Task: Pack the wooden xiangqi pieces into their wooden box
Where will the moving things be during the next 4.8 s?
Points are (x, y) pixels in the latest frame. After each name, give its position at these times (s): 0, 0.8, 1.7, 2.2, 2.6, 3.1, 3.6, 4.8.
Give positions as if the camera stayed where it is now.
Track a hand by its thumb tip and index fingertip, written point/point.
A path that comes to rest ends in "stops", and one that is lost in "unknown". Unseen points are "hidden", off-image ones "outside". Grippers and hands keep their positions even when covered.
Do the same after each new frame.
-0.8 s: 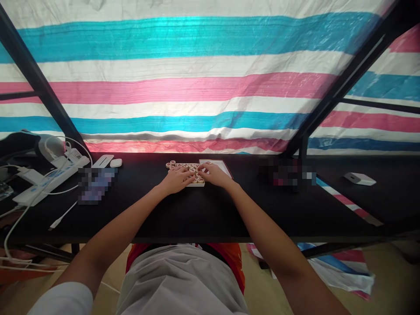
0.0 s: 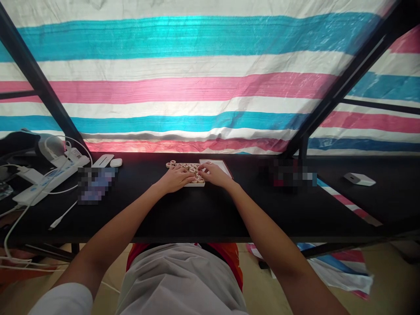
round wooden xiangqi piece: hidden hidden hidden hidden hidden (165, 172) (177, 177) (178, 180)
left hand: (192, 179)/(194, 177) (181, 167)/(179, 166) (175, 171)/(177, 166) unknown

